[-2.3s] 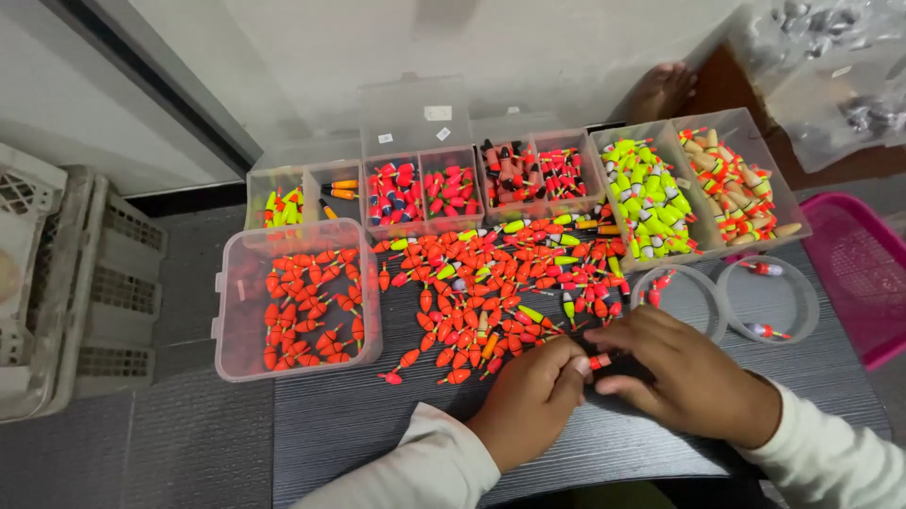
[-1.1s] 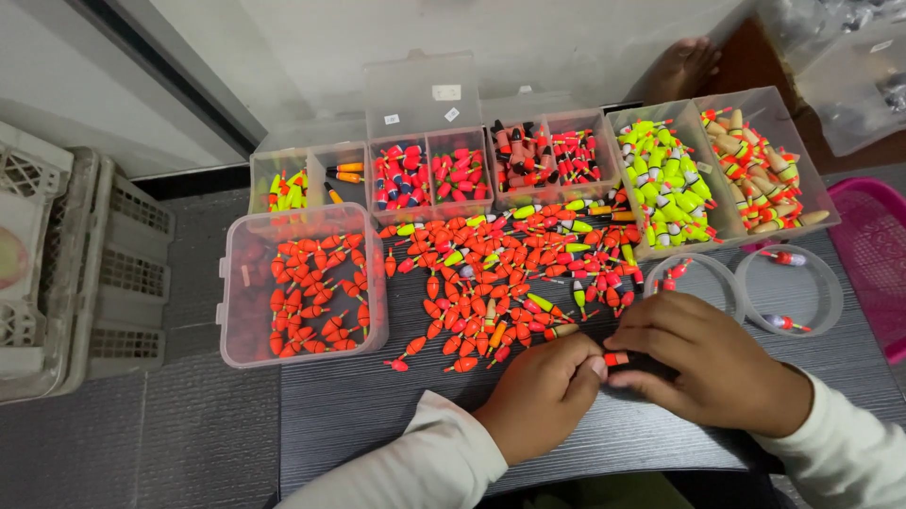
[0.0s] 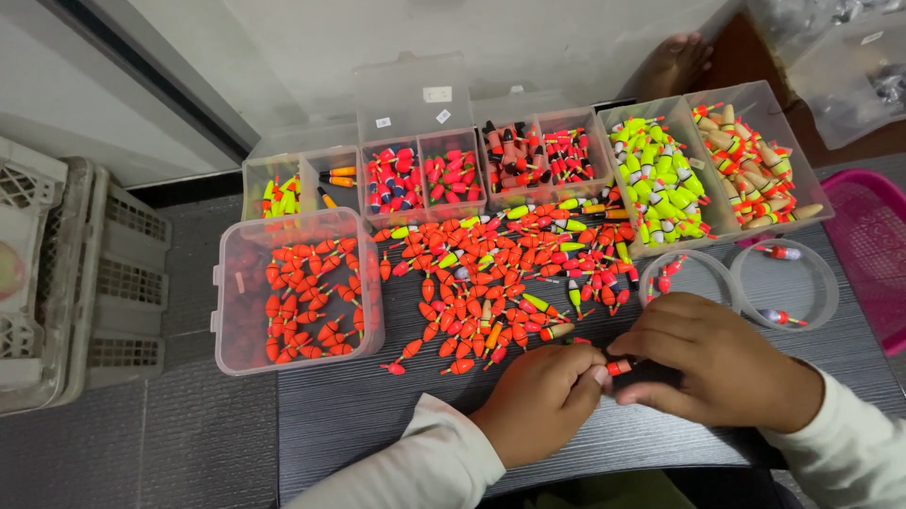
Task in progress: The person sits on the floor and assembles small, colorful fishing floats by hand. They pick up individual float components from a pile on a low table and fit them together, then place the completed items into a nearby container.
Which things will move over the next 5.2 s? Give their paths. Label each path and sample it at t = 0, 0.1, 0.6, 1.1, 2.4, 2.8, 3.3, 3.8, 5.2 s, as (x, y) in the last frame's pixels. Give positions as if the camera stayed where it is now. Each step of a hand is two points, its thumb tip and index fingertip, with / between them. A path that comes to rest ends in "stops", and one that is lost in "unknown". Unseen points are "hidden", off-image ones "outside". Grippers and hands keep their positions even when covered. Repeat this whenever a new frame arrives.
salmon float with orange band and black tip: (619, 368) (619, 369) (615, 369) (612, 344) hidden hidden hidden hidden hidden
neon yellow float with white band: (575, 296) (575, 296) (575, 296) (575, 296) hidden (594, 345) stops
left hand: (603, 371)/(594, 388) (602, 373)/(605, 387) (601, 369)/(600, 389) (602, 366)/(601, 362) (588, 348)/(583, 376) (598, 351)/(596, 348) (592, 348)/(599, 368) (595, 352)/(602, 359) (586, 341)/(593, 346)
right hand: (619, 402)/(614, 355) (625, 379)/(620, 363) (620, 381)/(619, 368) (621, 359)/(617, 346) (613, 367)/(592, 356) (612, 355)/(589, 334) (615, 355)/(596, 343) (618, 353)/(595, 338) (616, 350)/(599, 336)

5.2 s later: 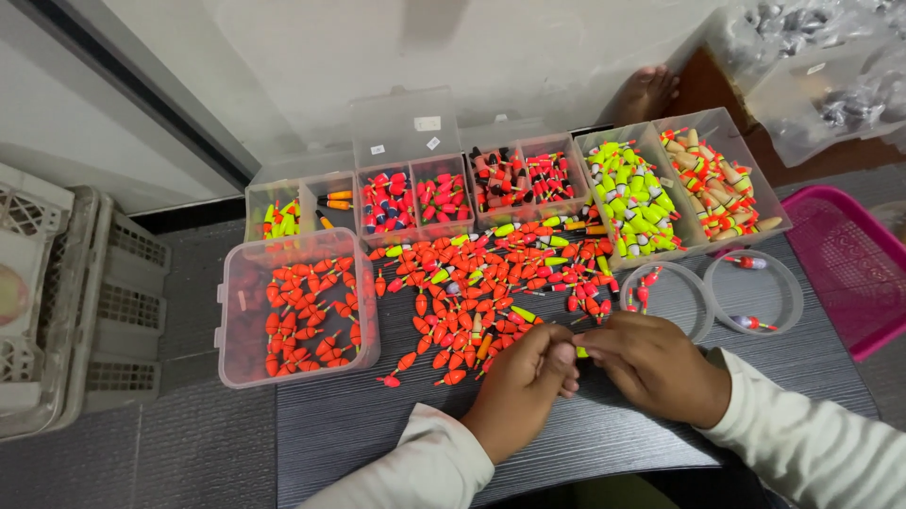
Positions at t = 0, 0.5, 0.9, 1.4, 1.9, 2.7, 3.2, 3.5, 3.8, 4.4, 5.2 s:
neon yellow float with white band: (580, 352) (582, 356) (609, 285) (640, 204) hidden hidden hidden hidden hidden hidden hidden
left hand: (569, 348)/(576, 353) (564, 344)/(570, 368) (566, 347)/(578, 380) (581, 367)/(585, 361) (581, 371)/(587, 367) (581, 373)/(587, 367) (583, 371)/(588, 367) (581, 372)/(588, 368) (581, 372)/(587, 368) (579, 371)/(587, 365) (572, 361)/(574, 369)
right hand: (597, 356)/(580, 343) (600, 359)/(582, 348) (603, 374)/(580, 360) (645, 217)/(634, 196) (607, 233)/(603, 233) (588, 233)/(587, 218) (733, 283)/(740, 281) (602, 228)/(626, 243) (554, 252)/(568, 240) (532, 260)/(545, 260) (591, 364)/(590, 360)

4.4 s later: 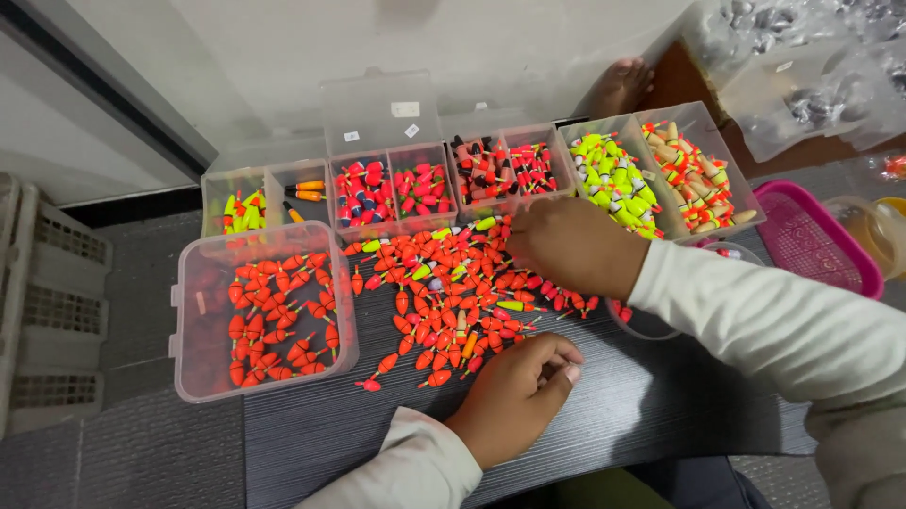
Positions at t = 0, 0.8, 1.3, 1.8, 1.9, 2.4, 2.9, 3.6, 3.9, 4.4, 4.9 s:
left hand: (573, 371)/(579, 364) (566, 361)/(567, 369) (567, 356)/(566, 371) (567, 356)/(568, 371) (567, 360)/(568, 372) (569, 358)/(570, 370) (563, 353)/(567, 373) (561, 351)/(565, 371) (560, 351)/(564, 374) (568, 363)/(578, 363) (570, 374)/(574, 374)
right hand: (519, 257)/(533, 257) (584, 363)/(582, 358) (586, 366)/(575, 346) (582, 366)/(578, 355) (582, 366)/(580, 351) (589, 365)/(581, 337) (581, 360)/(577, 345) (581, 359)/(572, 342) (578, 364)/(572, 338) (583, 187)/(602, 193) (442, 289)/(448, 280)

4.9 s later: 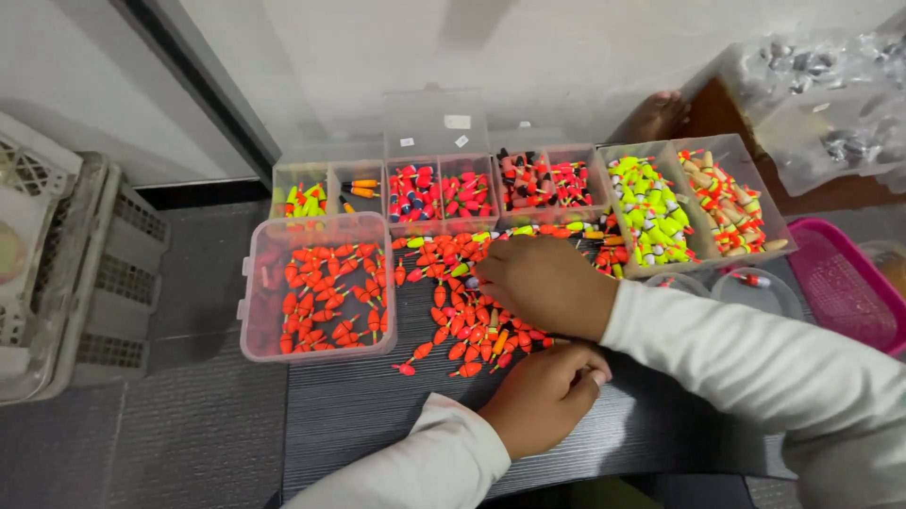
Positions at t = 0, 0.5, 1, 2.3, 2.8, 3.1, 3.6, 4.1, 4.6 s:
lavender and orange float: (473, 283) (551, 288) (605, 368) (600, 358) (604, 356) (602, 360) (603, 363) (762, 307) (761, 309)
left hand: (600, 375)/(603, 377) (566, 348)/(593, 343) (607, 369)/(601, 383) (595, 365)/(603, 353) (604, 364)/(606, 346) (599, 368)/(605, 355) (598, 353)/(609, 349) (624, 410)/(626, 393) (615, 478)/(635, 452)
right hand: (482, 286)/(488, 279) (557, 301)/(567, 289) (626, 378)/(621, 384) (623, 364)/(619, 374) (622, 363)/(622, 371) (620, 364)/(618, 374) (618, 369)/(615, 373) (783, 313)/(778, 316) (576, 362)/(575, 345)

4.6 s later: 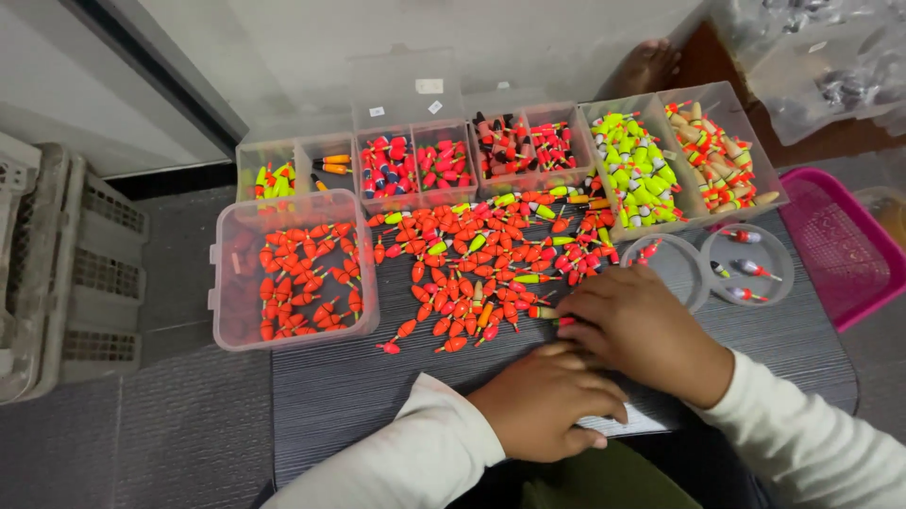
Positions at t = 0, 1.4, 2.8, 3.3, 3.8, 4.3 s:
thick pink-red float: (566, 322) (598, 343) (601, 348) (598, 348) (592, 341) (600, 351)
left hand: (602, 447)/(622, 421) (584, 344)/(569, 360) (588, 354)/(560, 369) (585, 351)/(557, 368) (581, 342)/(571, 368) (581, 358)/(582, 378)
right hand: (562, 335)/(561, 317) (595, 370)/(603, 334) (606, 351)/(599, 355) (598, 367)/(603, 328) (595, 352)/(592, 329) (604, 349)/(592, 345)

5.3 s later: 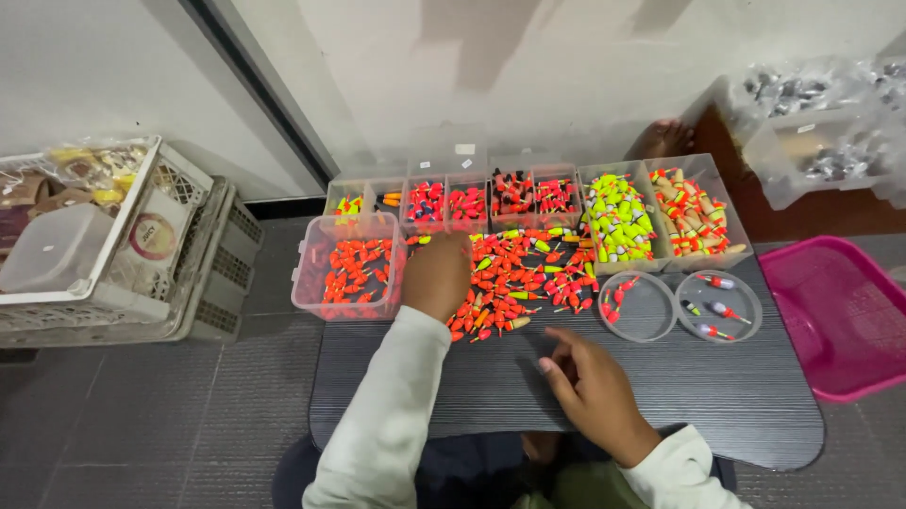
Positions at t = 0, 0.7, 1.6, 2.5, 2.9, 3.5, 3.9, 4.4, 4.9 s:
oval pink-red float: hidden (481, 333) (502, 290) (516, 321) (514, 322) (509, 317) stops
left hand: (450, 258)/(463, 264) (479, 343)/(478, 315) (497, 292)/(493, 287) (506, 319)/(507, 329) (504, 318)/(504, 327) (502, 314)/(503, 324) stops
right hand: (543, 363)/(546, 331) (518, 351)/(517, 336) (506, 288)/(508, 286) (508, 340)/(511, 310) (510, 331)/(512, 312) (506, 330)/(507, 301) (503, 328)/(510, 305) (508, 320)/(515, 312) (506, 321)/(510, 300)

